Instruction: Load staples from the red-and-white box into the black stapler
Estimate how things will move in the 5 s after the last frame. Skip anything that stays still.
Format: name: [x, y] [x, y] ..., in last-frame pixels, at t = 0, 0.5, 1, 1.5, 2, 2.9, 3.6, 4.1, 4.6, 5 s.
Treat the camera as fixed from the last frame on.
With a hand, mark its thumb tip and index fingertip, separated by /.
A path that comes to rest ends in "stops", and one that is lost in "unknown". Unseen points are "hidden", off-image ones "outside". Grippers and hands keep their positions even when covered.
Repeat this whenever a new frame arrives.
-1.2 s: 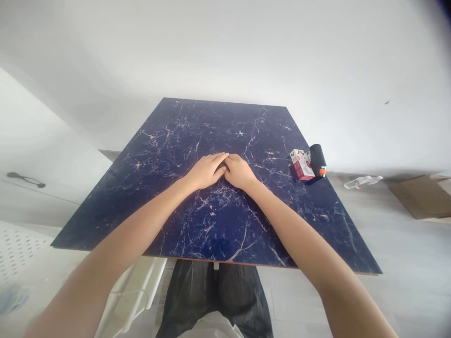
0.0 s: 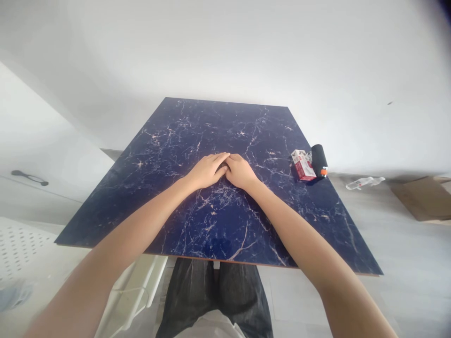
black stapler: [319, 161] [319, 161] [319, 161] [319, 161] [302, 157] [158, 155] [160, 155] [157, 154] stops
red-and-white staple box: [303, 165] [303, 165] [303, 165] [303, 165] [303, 165] [111, 166] hidden hidden hidden hidden
left hand: [226, 167]/[231, 154] [225, 168]/[231, 154] [225, 168]/[231, 154] [218, 160]/[221, 149] [213, 155]/[218, 147] [156, 166]/[160, 150] [155, 162]/[159, 157] [152, 161]/[154, 158] [153, 163]/[150, 162] [156, 163]/[152, 159]
right hand: [228, 167]/[220, 162] [229, 167]/[220, 162] [228, 167]/[220, 162] [275, 144]/[281, 134] [295, 155]/[297, 156] [168, 139]/[166, 142] [185, 145]/[179, 143] [183, 144]/[182, 143] [182, 147]/[183, 144] [173, 156]/[171, 152]

